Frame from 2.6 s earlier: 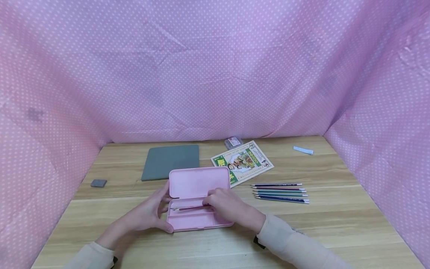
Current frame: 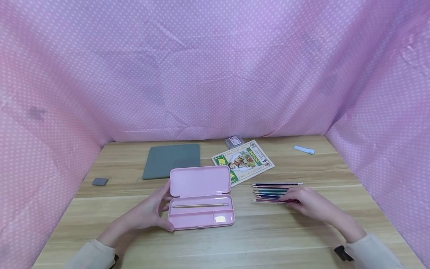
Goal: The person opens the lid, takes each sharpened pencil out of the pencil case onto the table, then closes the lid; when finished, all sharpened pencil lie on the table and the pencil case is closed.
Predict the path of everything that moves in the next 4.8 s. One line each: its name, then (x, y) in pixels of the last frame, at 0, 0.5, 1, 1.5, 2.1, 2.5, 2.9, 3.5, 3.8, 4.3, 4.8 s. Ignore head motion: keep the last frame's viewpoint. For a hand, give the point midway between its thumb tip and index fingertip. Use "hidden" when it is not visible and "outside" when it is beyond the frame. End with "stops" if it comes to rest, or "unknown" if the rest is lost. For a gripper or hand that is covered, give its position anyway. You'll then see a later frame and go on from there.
right hand: (283, 205) (288, 207) (289, 206) (287, 205) (265, 202) (244, 201) (227, 199) (207, 207) stops

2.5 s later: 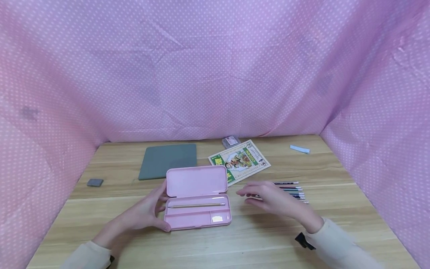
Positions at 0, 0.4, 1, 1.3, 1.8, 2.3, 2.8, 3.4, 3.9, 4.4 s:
yellow pencil: (197, 205) (197, 205) (197, 205) (195, 205) (196, 207) (196, 206) (196, 206) (197, 201) (231, 196) (265, 202)
right hand: (241, 200) (223, 199) (204, 207) (203, 208) (204, 209) (204, 209) (204, 208) (210, 202) (242, 197) (279, 204)

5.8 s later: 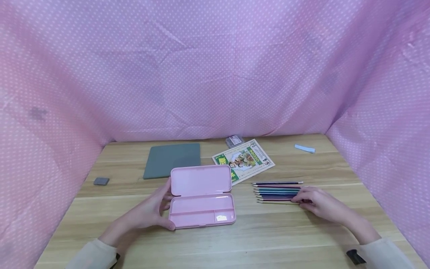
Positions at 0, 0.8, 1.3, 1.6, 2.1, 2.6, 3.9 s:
pink pencil case: (202, 197) (202, 197) (202, 197) (202, 197) (202, 197) (202, 198) (201, 209)
right hand: (296, 206) (277, 181) (242, 187) (235, 191) (230, 192) stops

